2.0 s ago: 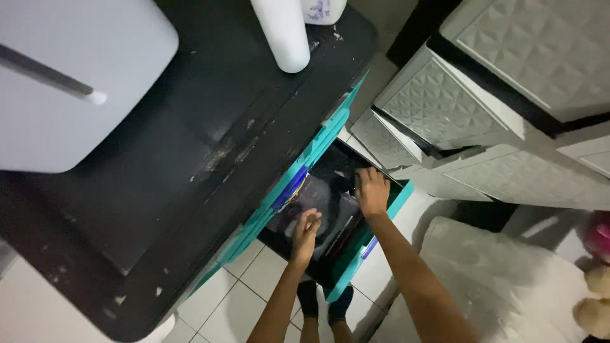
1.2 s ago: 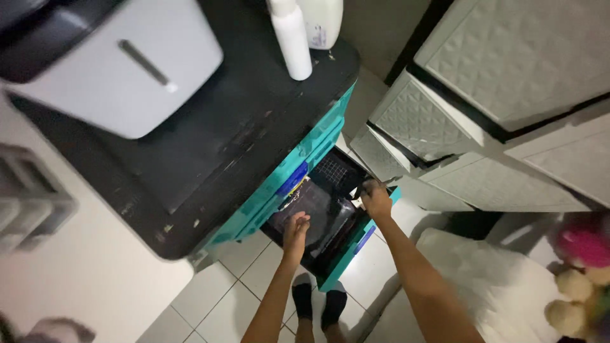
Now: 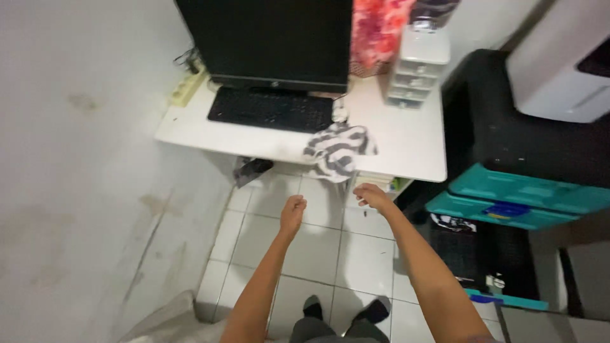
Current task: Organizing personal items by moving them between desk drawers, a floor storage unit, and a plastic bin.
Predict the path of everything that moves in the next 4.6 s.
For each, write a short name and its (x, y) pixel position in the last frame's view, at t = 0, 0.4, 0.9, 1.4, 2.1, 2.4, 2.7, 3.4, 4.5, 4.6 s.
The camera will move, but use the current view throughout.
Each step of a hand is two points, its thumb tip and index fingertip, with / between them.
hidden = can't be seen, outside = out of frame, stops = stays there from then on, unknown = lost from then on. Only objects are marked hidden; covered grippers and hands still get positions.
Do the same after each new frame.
black plastic glove pouch: (253, 171) (253, 171) (253, 171) (253, 171) (253, 171) (253, 171) (253, 171) (249, 169) (229, 206) (229, 207)
left hand: (305, 201)/(302, 195) (241, 224)/(239, 220) (241, 219)/(239, 219) (222, 217)/(220, 217) (188, 197)/(192, 201) (200, 205)/(205, 207) (210, 206)/(213, 208) (220, 204)/(225, 206) (226, 211)/(224, 212) (225, 213)/(224, 213)
right hand: (355, 190)/(356, 191) (300, 190)/(304, 190) (290, 185)/(291, 185) (261, 188)/(265, 190) (240, 188)/(244, 189) (240, 191)/(244, 192) (239, 186)/(245, 188) (241, 178)/(246, 180) (244, 189)/(247, 187) (250, 186)/(251, 181)

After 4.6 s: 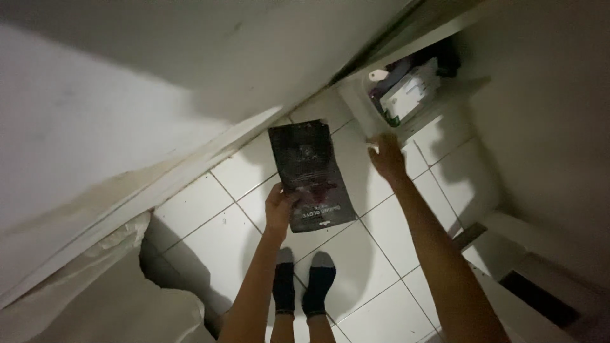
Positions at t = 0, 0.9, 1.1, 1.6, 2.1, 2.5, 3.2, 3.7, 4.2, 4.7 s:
black plastic glove pouch: (312, 176) (301, 202) (303, 200) (300, 211) (299, 214) (291, 220) (335, 166) (301, 171) (265, 198) (190, 342)
clear plastic bin of accessories: (404, 91) (392, 95) (389, 99) (389, 100) (379, 107) (387, 115) (388, 126) (358, 151) (334, 198) outside
left hand: (296, 192)/(293, 183) (287, 216)/(284, 206) (289, 215)/(286, 203) (287, 225)/(284, 212) (285, 230)/(282, 219) (277, 232)/(258, 208) (346, 186)/(349, 171) (342, 191)/(331, 195) (307, 242)/(297, 232) outside
right hand: (371, 148)/(380, 136) (360, 155)/(370, 147) (358, 156)/(365, 151) (370, 152)/(368, 158) (357, 158)/(357, 164) (377, 164)/(370, 172) (386, 170)/(377, 182) (355, 210)/(357, 201) (394, 200)/(391, 203) (446, 301)/(420, 264)

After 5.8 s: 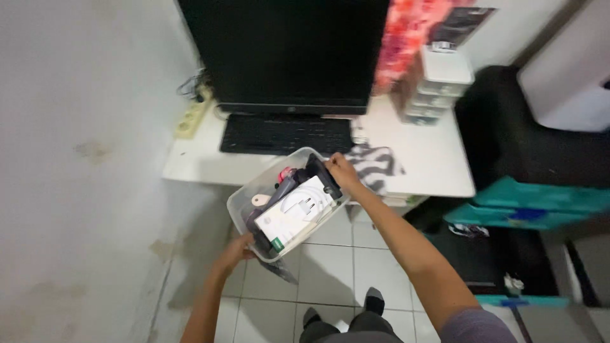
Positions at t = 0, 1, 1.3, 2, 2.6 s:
black plastic glove pouch: (274, 269) (410, 220) (416, 211) (401, 193) (449, 136)
clear plastic bin of accessories: (289, 204) (441, 182) (441, 176) (424, 165) (454, 155)
left hand: (261, 232)/(255, 234) (417, 195)/(403, 204) (425, 177)/(408, 189) (404, 185)/(394, 188) (439, 152)/(436, 146)
right hand: (326, 162)/(328, 164) (483, 159)/(481, 162) (482, 158)/(480, 162) (475, 150)/(476, 155) (481, 128)/(469, 135)

